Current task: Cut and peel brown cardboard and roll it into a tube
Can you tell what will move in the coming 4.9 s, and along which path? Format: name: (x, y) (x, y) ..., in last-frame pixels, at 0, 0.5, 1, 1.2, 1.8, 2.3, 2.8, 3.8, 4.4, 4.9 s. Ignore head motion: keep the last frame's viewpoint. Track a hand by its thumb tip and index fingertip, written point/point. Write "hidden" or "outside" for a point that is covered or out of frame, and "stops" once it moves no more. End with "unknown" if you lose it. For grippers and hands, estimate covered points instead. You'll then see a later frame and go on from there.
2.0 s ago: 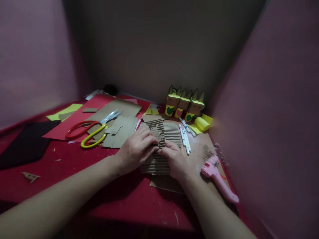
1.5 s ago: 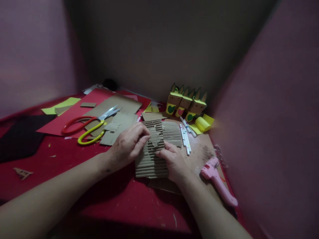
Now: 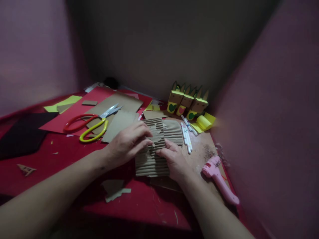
brown corrugated cardboard piece: (152, 148) (152, 148) (152, 150) (150, 151) (150, 152) (150, 152) (150, 162) (152, 166) (151, 162) (153, 145)
left hand: (149, 138)/(150, 139) (151, 144)/(153, 143) (148, 140)/(149, 142) (148, 139)/(148, 142) (150, 138)/(149, 143) (147, 132)/(145, 138) (151, 139)/(151, 143) (154, 147)/(160, 147) (145, 133)/(148, 134) (131, 140)/(130, 136)
right hand: (157, 154)/(153, 143) (154, 152)/(152, 147) (153, 154)/(148, 150) (153, 155)/(147, 147) (154, 155)/(147, 151) (154, 156)/(147, 150) (152, 152)/(149, 148) (154, 154)/(152, 151) (155, 154)/(153, 148) (161, 139)/(161, 135)

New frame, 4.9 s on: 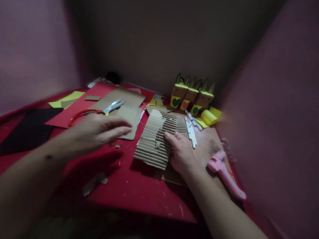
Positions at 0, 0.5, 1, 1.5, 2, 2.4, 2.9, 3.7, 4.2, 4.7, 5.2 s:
brown corrugated cardboard piece: (157, 139) (163, 135) (162, 134) (162, 136) (157, 138) (159, 137) (158, 119) (157, 132) (155, 132) (159, 133) (159, 132)
left hand: (134, 134)/(134, 130) (156, 138)/(160, 131) (151, 140)/(154, 140) (153, 141)/(154, 145) (143, 131)/(134, 139) (149, 136)/(149, 139) (150, 126)/(146, 132) (149, 144)/(156, 144) (153, 145)/(153, 147) (148, 146)/(147, 151) (149, 143)/(144, 149)
right hand: (164, 133)/(164, 129) (167, 131)/(165, 126) (168, 131)/(166, 126) (167, 131)/(167, 128) (167, 132)/(167, 125) (167, 132)/(168, 127) (162, 137)/(163, 124) (161, 136)/(161, 134) (160, 137)/(161, 136) (156, 141)/(157, 142) (157, 140)/(156, 141)

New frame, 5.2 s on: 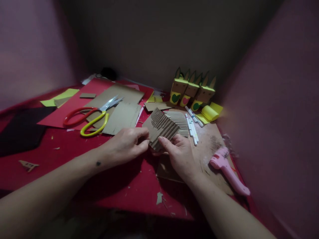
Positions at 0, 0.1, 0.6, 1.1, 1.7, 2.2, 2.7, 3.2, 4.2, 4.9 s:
left hand: (149, 141)/(145, 147) (150, 141)/(147, 145) (151, 143)/(148, 149) (151, 141)/(150, 143) (149, 139)/(149, 144) (149, 142)/(147, 148) (151, 141)/(150, 144) (148, 137)/(146, 142) (147, 138)/(145, 142) (151, 142)/(147, 148)
right hand: (157, 137)/(157, 139) (157, 137)/(157, 139) (157, 139)/(157, 141) (158, 137)/(157, 140) (158, 137)/(155, 141) (157, 140)/(155, 142) (157, 138)/(155, 141) (156, 140)/(154, 142) (153, 143)/(152, 145) (153, 145)/(151, 147)

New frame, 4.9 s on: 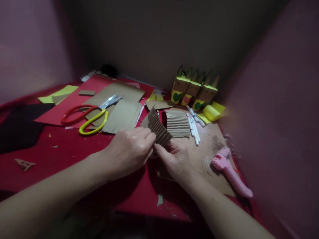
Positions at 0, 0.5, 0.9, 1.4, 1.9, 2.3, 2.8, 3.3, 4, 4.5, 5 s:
left hand: (152, 142)/(148, 148) (148, 137)/(149, 140) (152, 140)/(149, 146) (150, 139)/(150, 141) (152, 139)/(150, 144) (152, 140)/(155, 139) (153, 140)/(156, 142) (147, 140)/(148, 143) (149, 142)/(147, 145) (153, 140)/(149, 141) (151, 141)/(149, 146)
right hand: (155, 145)/(152, 147) (154, 143)/(153, 144) (154, 144)/(153, 146) (154, 142)/(153, 144) (157, 141)/(157, 143) (158, 140)/(156, 142) (157, 144)/(157, 146) (157, 142)/(155, 143) (159, 140)/(157, 142) (157, 141)/(155, 142) (158, 144)/(155, 147)

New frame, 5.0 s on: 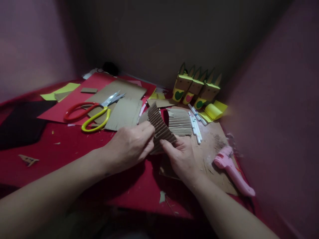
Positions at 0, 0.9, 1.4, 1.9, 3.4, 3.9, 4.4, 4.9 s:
brown corrugated cardboard piece: (158, 130) (159, 130) (159, 129) (164, 130) (166, 129) (166, 131) (159, 124) (163, 129)
left hand: (153, 138)/(151, 143) (151, 135)/(150, 140) (150, 136)/(148, 142) (154, 134)/(150, 140) (152, 133)/(146, 140) (158, 137)/(147, 136) (137, 110)/(130, 121) (114, 93)/(112, 104)
right hand: (160, 141)/(157, 144) (160, 140)/(156, 140) (160, 139)/(157, 139) (156, 138)/(151, 142) (162, 135)/(156, 138) (162, 135)/(156, 140) (163, 135)/(161, 137) (164, 136)/(162, 136)

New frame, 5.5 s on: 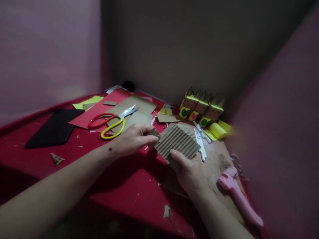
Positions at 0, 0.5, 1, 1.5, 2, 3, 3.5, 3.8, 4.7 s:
brown corrugated cardboard piece: (174, 144) (173, 142) (174, 142) (168, 147) (171, 150) (162, 136) (165, 137) (166, 140) (170, 141)
left hand: (158, 138)/(158, 141) (145, 126)/(143, 128) (118, 104)/(115, 104) (125, 151)/(129, 148) (158, 145)/(157, 149) (154, 130)/(148, 123) (154, 130)/(155, 128) (159, 123)/(153, 129) (172, 135)/(175, 135)
right hand: (172, 150)/(176, 139) (176, 152)/(180, 145) (182, 153)/(187, 149) (176, 159)/(179, 142) (176, 159)/(176, 142) (175, 143)/(174, 144) (176, 145)/(176, 138) (178, 145)/(179, 139) (175, 145)/(171, 140)

